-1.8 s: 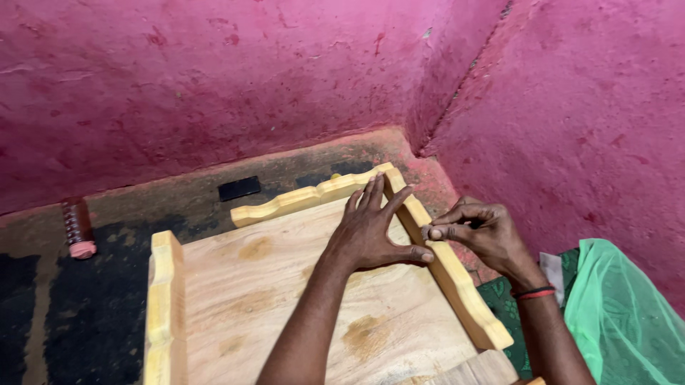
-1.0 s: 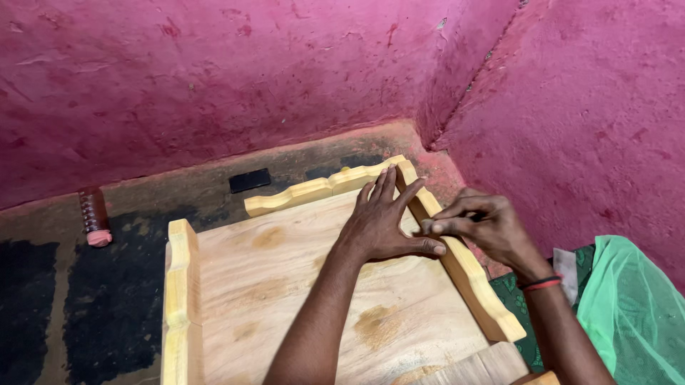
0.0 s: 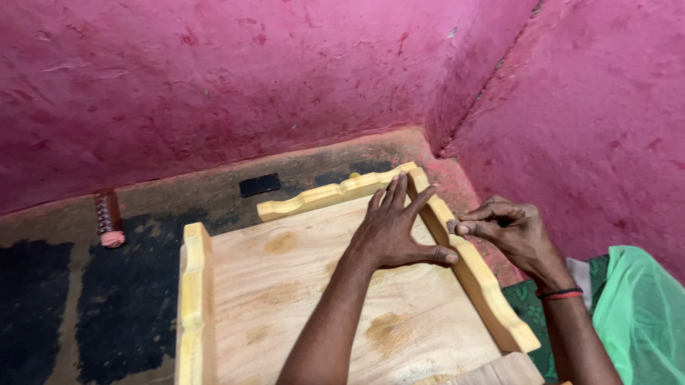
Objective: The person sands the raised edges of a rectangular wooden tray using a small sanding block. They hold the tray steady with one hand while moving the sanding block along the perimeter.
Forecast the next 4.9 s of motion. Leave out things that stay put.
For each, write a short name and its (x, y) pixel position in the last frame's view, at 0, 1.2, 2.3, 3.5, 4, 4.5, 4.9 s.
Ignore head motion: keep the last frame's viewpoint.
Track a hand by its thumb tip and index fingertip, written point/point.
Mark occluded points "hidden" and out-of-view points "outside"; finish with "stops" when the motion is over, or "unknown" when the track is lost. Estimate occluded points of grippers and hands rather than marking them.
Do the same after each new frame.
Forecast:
small brown sanding block: (454, 227) (431, 234) (436, 232) (436, 229) (445, 231) (443, 235) (432, 212)
left hand: (447, 268)/(429, 185) (449, 268)/(431, 187) (447, 266)/(430, 187) (449, 264)/(402, 176) stops
right hand: (456, 222)/(452, 214) (448, 239)/(445, 230) (447, 230)/(444, 224) (444, 220)/(446, 223) (447, 219)/(452, 224) (451, 230)/(454, 231) (445, 212)/(453, 219)

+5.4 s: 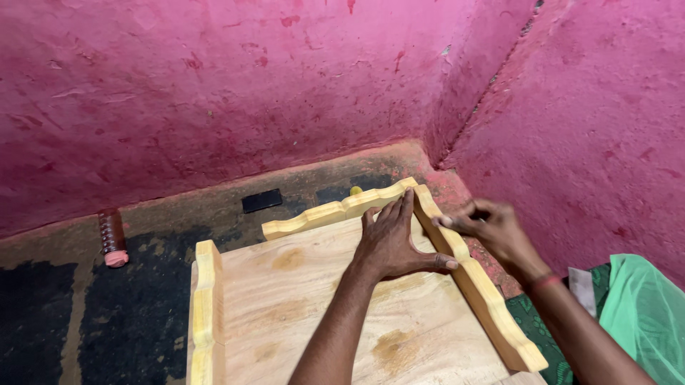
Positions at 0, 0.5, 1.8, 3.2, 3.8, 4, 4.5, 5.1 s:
small brown sanding block: (438, 221) (444, 213) (460, 230) (517, 232) (493, 266) (489, 267) (505, 247) (533, 270)
left hand: (454, 278)/(407, 191) (453, 277)/(405, 191) (455, 273)/(405, 188) (436, 246)/(460, 229) (408, 237)/(443, 205) (410, 241)/(435, 195) (421, 242)/(432, 200) (498, 295)/(492, 272)
right hand: (453, 222)/(458, 228) (453, 216)/(459, 226) (466, 228)/(466, 236) (535, 244)/(525, 229) (488, 278)/(484, 254) (488, 277)/(486, 256) (524, 257)/(517, 241) (551, 275)/(549, 270)

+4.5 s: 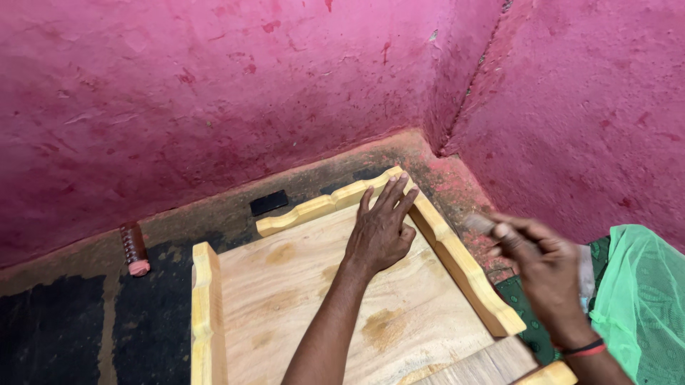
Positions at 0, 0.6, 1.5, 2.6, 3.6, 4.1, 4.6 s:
small brown sanding block: (482, 225) (519, 246) (503, 260) (495, 271) (497, 266) (487, 260) (476, 245)
left hand: (405, 228)/(413, 186) (476, 272)/(473, 250) (468, 290)/(461, 232) (464, 276)/(456, 213) stops
right hand: (499, 233)/(493, 218) (535, 250)/(535, 246) (496, 269)/(486, 250) (500, 277)/(483, 250) (500, 280)/(481, 251) (496, 272)/(480, 246) (490, 266)/(473, 240)

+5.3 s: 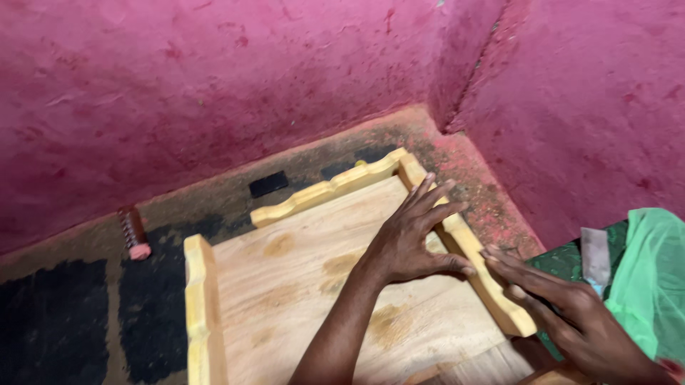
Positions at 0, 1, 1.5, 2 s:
small brown sanding block: (501, 272) (512, 272) (507, 272) (495, 258)

